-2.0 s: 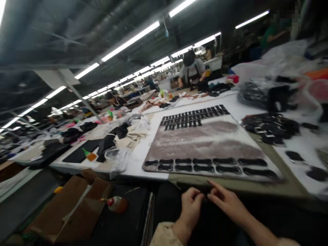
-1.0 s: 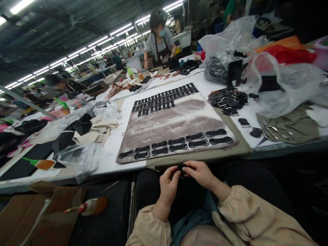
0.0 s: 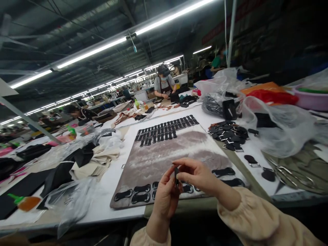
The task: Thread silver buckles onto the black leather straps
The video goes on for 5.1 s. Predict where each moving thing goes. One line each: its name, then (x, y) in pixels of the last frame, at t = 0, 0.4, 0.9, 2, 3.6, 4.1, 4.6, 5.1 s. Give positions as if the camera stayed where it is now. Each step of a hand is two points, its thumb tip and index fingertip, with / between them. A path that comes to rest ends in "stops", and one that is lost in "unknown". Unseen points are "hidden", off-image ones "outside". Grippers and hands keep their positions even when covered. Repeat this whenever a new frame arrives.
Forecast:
black leather strap with silver buckle: (176, 177) (174, 169) (174, 168) hidden hidden hidden hidden hidden
black leather strap: (174, 134) (174, 134) (174, 134) (174, 134) (173, 135) (174, 136) (176, 133) (148, 149)
left hand: (174, 176)/(173, 167) (175, 166)/(175, 161) (174, 167)/(175, 164) (158, 161)/(159, 160) (159, 166)/(162, 163) (159, 166)/(162, 164) (156, 162)/(159, 162) (145, 161)/(147, 159)
right hand: (177, 175)/(172, 165) (178, 164)/(172, 158) (176, 164)/(172, 160) (185, 135)/(186, 135) (170, 133)/(173, 133) (172, 134)/(174, 134) (172, 129)/(174, 130) (149, 146)/(151, 150)

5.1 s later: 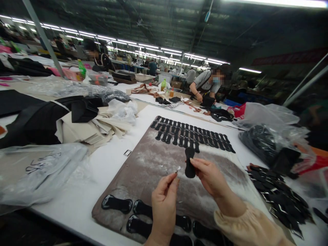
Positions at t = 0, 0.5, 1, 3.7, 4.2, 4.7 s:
black leather strap: (190, 163) (171, 174) (207, 204) hidden hidden (233, 228)
left hand: (178, 180)/(177, 174) (178, 178)/(178, 171) (204, 200)/(201, 187) unknown
right hand: (191, 159)/(187, 164) (183, 184)/(171, 172) (205, 198)/(203, 194) unknown

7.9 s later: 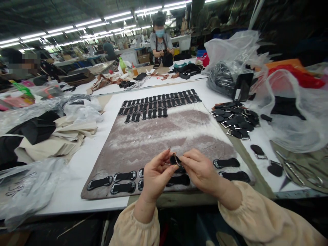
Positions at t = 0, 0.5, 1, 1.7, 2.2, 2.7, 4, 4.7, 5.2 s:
black leather strap: (177, 161) (175, 162) (175, 160) (173, 160) (175, 160) (181, 168) (175, 157) (182, 156) (181, 158)
silver buckle: (175, 160) (175, 160) (176, 159) (176, 159) (178, 163) (182, 169) hidden (177, 163) (176, 163)
left hand: (177, 167)/(170, 150) (178, 168)/(173, 155) (178, 165)/(173, 154) (178, 165)/(176, 153) (181, 170)/(180, 157) (181, 176)/(180, 162) (177, 164)/(176, 160) (186, 165)/(179, 150) unknown
right hand: (184, 162)/(177, 162) (181, 164)/(175, 167) (187, 164)/(177, 159) (185, 164)/(174, 161) (180, 164)/(182, 153) (186, 168)/(179, 152) (177, 166)/(174, 145) (185, 159)/(189, 139) (182, 159)/(187, 136)

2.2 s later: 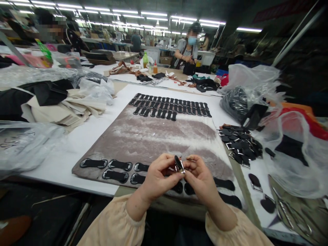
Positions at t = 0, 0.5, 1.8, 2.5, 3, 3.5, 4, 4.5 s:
black leather strap: (178, 164) (183, 173) (177, 161) (185, 163) (185, 164) (177, 160) stops
silver buckle: (181, 167) (184, 175) hidden (179, 167) (177, 167) (176, 166) hidden hidden
left hand: (183, 175)/(184, 162) (183, 181)/(184, 167) (176, 169)/(176, 164) (187, 172)/(181, 156) unknown
right hand: (182, 169)/(186, 160) (188, 175)/(184, 157) (176, 171)/(180, 149) (188, 166)/(199, 148) (186, 165)/(197, 144) (179, 170)/(181, 149) (179, 173)/(175, 160) (183, 167)/(178, 157)

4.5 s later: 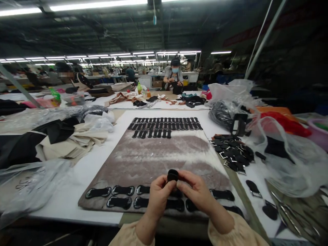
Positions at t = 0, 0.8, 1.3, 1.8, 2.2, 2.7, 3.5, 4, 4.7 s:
black leather strap: (173, 177) (176, 178) (177, 177) (181, 183) (181, 181) (176, 176) stops
left hand: (176, 180)/(174, 184) (181, 183)/(177, 188) (181, 184)/(182, 183) (183, 188)/(184, 188) (183, 187)/(184, 186) (179, 181)/(180, 180) (177, 179)/(179, 178) stops
right hand: (178, 183)/(173, 174) (181, 177)/(176, 173) (182, 177)/(178, 172) (187, 172)/(184, 169) (187, 171)/(186, 173) (188, 179)/(175, 171) (185, 178)/(181, 166) (184, 179)/(174, 172) (178, 179)/(176, 168)

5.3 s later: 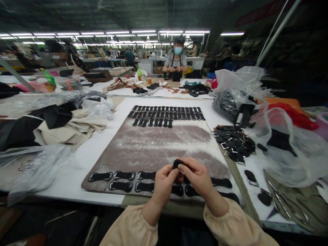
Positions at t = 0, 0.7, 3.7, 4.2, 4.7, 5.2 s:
black leather strap: (177, 165) (178, 166) (173, 165) (173, 167) (172, 169) (176, 165)
right hand: (180, 165)/(176, 161) (181, 165)/(176, 164) (175, 165)/(170, 162) (175, 169)/(171, 163) (176, 169)/(173, 162) (180, 165)/(177, 166)

